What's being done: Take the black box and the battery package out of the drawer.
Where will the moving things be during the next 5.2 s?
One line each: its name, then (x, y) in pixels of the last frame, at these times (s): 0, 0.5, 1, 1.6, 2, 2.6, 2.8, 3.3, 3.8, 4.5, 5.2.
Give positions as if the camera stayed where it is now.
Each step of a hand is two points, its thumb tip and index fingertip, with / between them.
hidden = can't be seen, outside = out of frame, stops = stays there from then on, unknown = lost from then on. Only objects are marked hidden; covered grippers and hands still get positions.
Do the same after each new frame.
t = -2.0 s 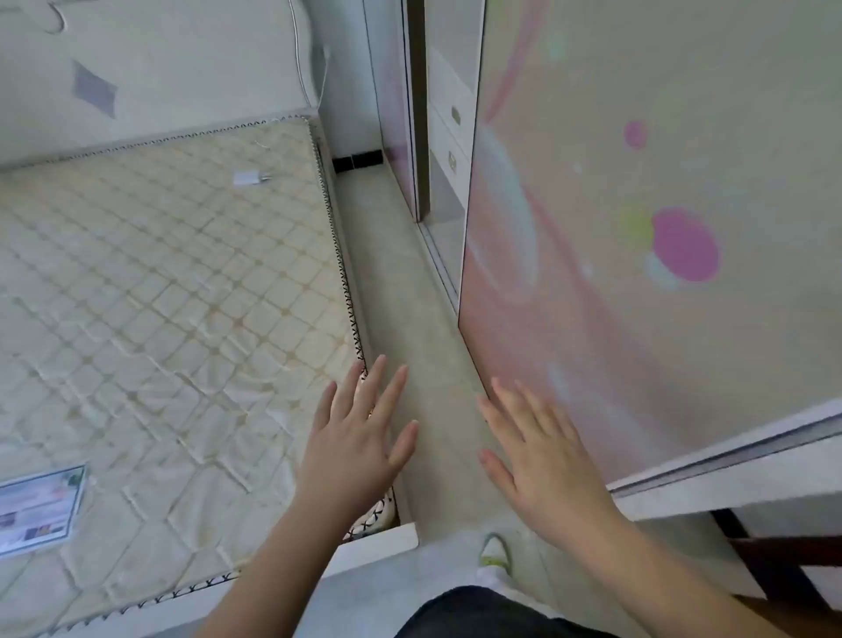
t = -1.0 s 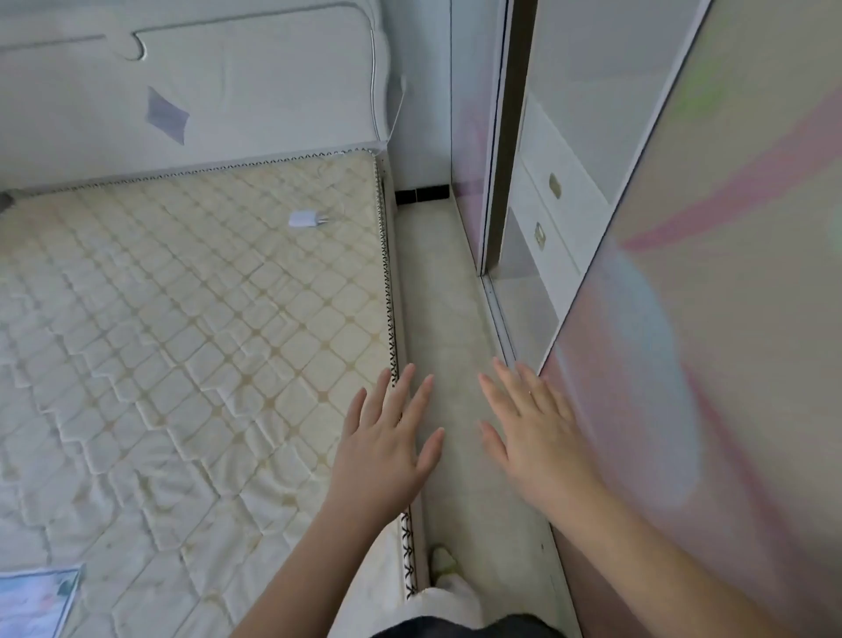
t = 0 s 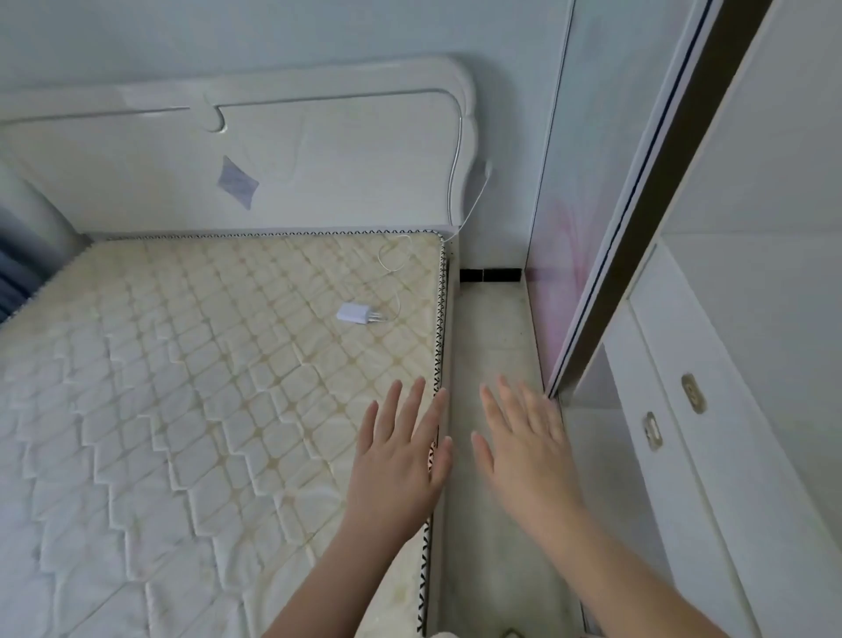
white wooden drawer: (695, 392) (695, 392) (695, 392) (695, 392) (695, 392) (695, 392) (695, 392) (696, 394) (698, 389) (677, 393) (651, 401)
left hand: (442, 439)/(436, 393) (454, 349)/(453, 313) (547, 300)/(555, 268) (653, 283)/(675, 255) (655, 304)/(692, 291) (659, 359)/(675, 356) (668, 365)/(683, 361) (686, 370)/(679, 374) (679, 353)/(675, 359) (658, 341)/(671, 349) (645, 352)/(625, 344)
right hand: (480, 432)/(491, 396) (505, 358)/(518, 331) (591, 317)/(610, 302) (680, 317)/(710, 309) (669, 343)/(714, 348) (668, 385)/(701, 404) (673, 385)/(703, 409) (693, 396)/(682, 402) (695, 391)/(685, 383) (663, 382)/(651, 390) (668, 402)/(657, 424)

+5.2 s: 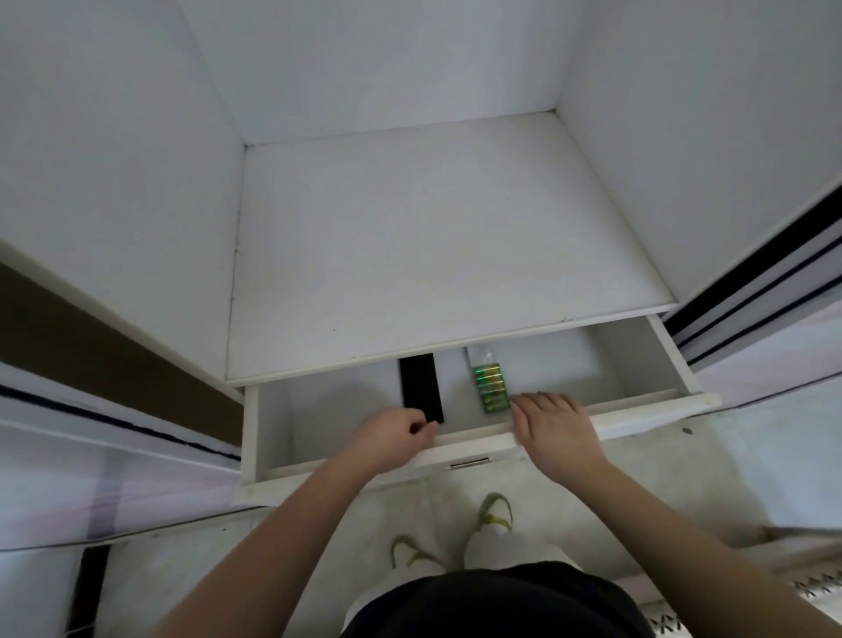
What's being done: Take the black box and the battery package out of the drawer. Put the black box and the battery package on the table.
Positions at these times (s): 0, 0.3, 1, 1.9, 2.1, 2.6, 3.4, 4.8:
white wooden drawer: (467, 413) (474, 436) stops
black screwdriver set box: (421, 388) (421, 388) (446, 388) (448, 393) (459, 396) (457, 393) (588, 400) outside
green battery package: (488, 380) (488, 380) (515, 368) (524, 358) (528, 363) (517, 370) (700, 405) hidden
left hand: (434, 421)/(415, 441) (438, 423)/(436, 444) (437, 405)/(394, 402) (435, 418)/(399, 414) (440, 422)/(414, 420) (443, 415)/(430, 405) (542, 402)/(536, 381) outside
right hand: (519, 411)/(519, 417) (511, 431)/(517, 421) (477, 401)/(513, 392) (478, 404)/(487, 401) (481, 420)/(486, 418) (482, 393)/(486, 406) (615, 393)/(594, 408) outside

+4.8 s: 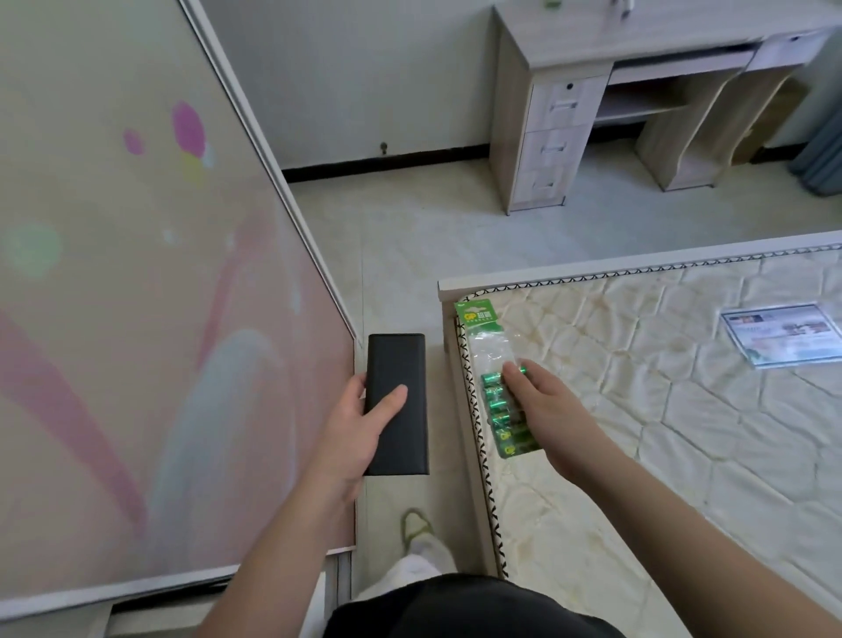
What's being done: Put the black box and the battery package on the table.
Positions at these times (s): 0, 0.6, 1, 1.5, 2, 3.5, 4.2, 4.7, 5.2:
black screwdriver set box: (397, 404) (344, 332) (360, 259) (364, 172) (370, 113) outside outside outside outside
green battery package: (497, 378) (407, 295) (414, 231) (433, 154) (420, 109) outside outside outside outside
left hand: (404, 388)/(397, 372) (346, 313)/(343, 307) (364, 245)/(361, 242) (369, 159)/(365, 161) (373, 102)/(373, 106) outside outside outside outside
right hand: (503, 362)/(499, 389) (410, 281)/(402, 298) (417, 218)/(407, 233) (437, 141)/(430, 157) (423, 100)/(419, 115) outside outside outside outside

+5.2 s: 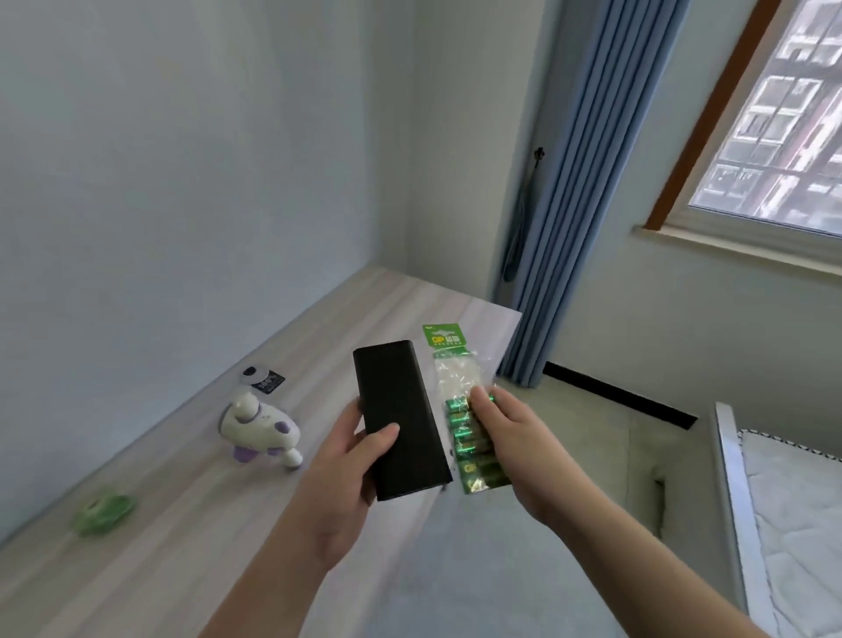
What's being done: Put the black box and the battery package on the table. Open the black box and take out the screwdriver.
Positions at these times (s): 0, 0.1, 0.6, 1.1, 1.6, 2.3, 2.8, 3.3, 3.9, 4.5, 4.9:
black screwdriver set box: (401, 420) (380, 402) (327, 424) (339, 462) (327, 490) (336, 504) (334, 503) (329, 508) (327, 509) (324, 508) (318, 507)
green battery package: (464, 406) (442, 382) (376, 371) (360, 408) (364, 427) stops
left hand: (399, 430)/(398, 387) (377, 411)/(376, 374) (326, 433)/(313, 405) (344, 467)/(322, 462) (332, 495)/(316, 498) (333, 512)/(321, 506) (321, 511)/(316, 495) (303, 537)/(317, 562) (315, 516)/(300, 558) (307, 520)/(296, 551) (316, 510)/(281, 548)
right hand: (472, 386)/(454, 397) (449, 363)/(435, 376) (377, 360)/(369, 374) (360, 408)/(357, 411) (367, 430)/(365, 421) (377, 415)/(375, 407) (373, 451)/(365, 455) (352, 463)/(344, 462) (352, 469)/(347, 471) stops

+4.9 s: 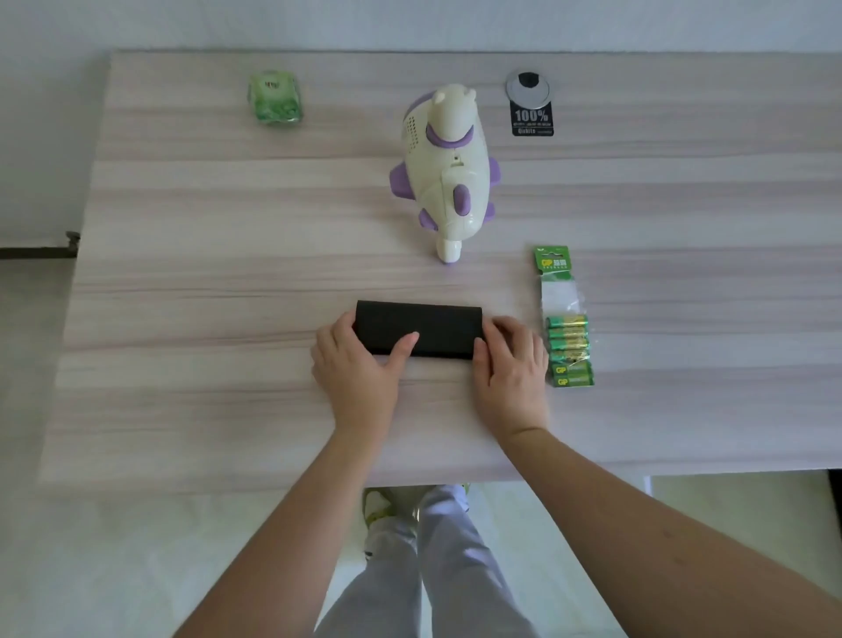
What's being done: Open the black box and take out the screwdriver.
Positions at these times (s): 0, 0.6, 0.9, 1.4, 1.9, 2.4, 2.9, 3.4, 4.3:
black screwdriver set box: (418, 329) (411, 329) (418, 337) (411, 334) (413, 337) (431, 338) (454, 342) (450, 344) (444, 345)
black box lid: hidden hidden hidden hidden (392, 333) (371, 334) (390, 339) (375, 339) (354, 342)
left hand: (411, 333)/(354, 321) (392, 326)/(347, 310) (416, 338)/(402, 293) (441, 353)/(428, 304) (427, 353)/(417, 303) (401, 355)/(395, 304) (431, 353)/(418, 304) (410, 355)/(403, 306) (386, 360)/(377, 310)
right hand: (483, 341)/(488, 323) (479, 341)/(486, 307) (481, 343)/(480, 308) (475, 344)/(475, 313) (472, 345)/(473, 316) (471, 346)/(470, 316) (480, 341)/(478, 310) (478, 342)/(474, 314) (474, 345)/(472, 319)

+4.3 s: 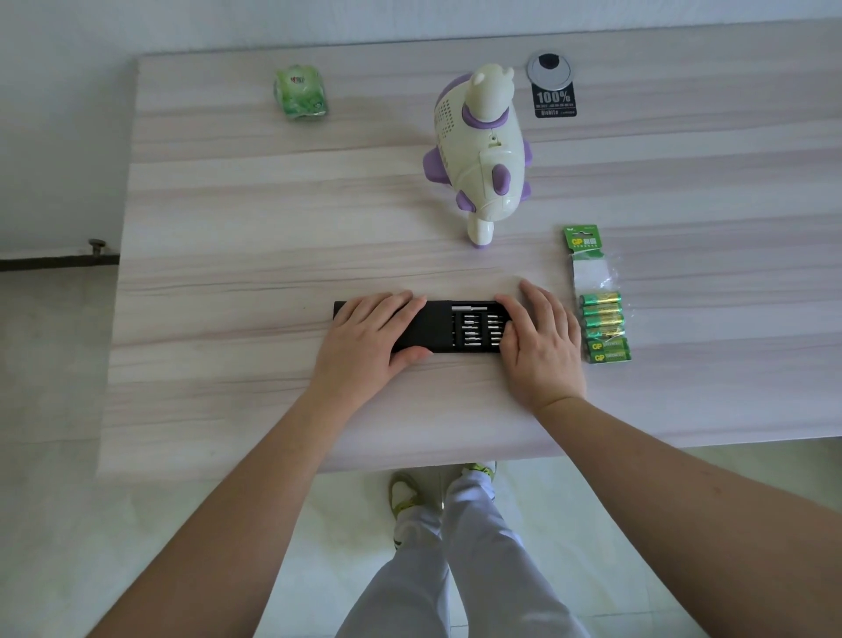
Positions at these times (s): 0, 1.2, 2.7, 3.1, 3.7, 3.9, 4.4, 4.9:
black screwdriver set box: (479, 326) (459, 331) (458, 336) (453, 344) (450, 350) (451, 350) (440, 339) (439, 332)
black box lid: (392, 326) (361, 338) (338, 317) (364, 318) (398, 336) (401, 336) (387, 335) (386, 332)
left hand: (425, 342)/(413, 295) (393, 353)/(380, 305) (361, 318)/(331, 289) (346, 323)/(358, 296) (390, 363)/(391, 323) (414, 389)/(412, 337) (439, 394)/(426, 336) (436, 388)/(418, 328)
right hand: (510, 325)/(505, 300) (509, 327)/(501, 301) (506, 329)/(519, 319) (506, 324)/(509, 302) (502, 331)/(500, 308) (487, 339)/(497, 307) (481, 339)/(495, 305) (491, 333)/(496, 303)

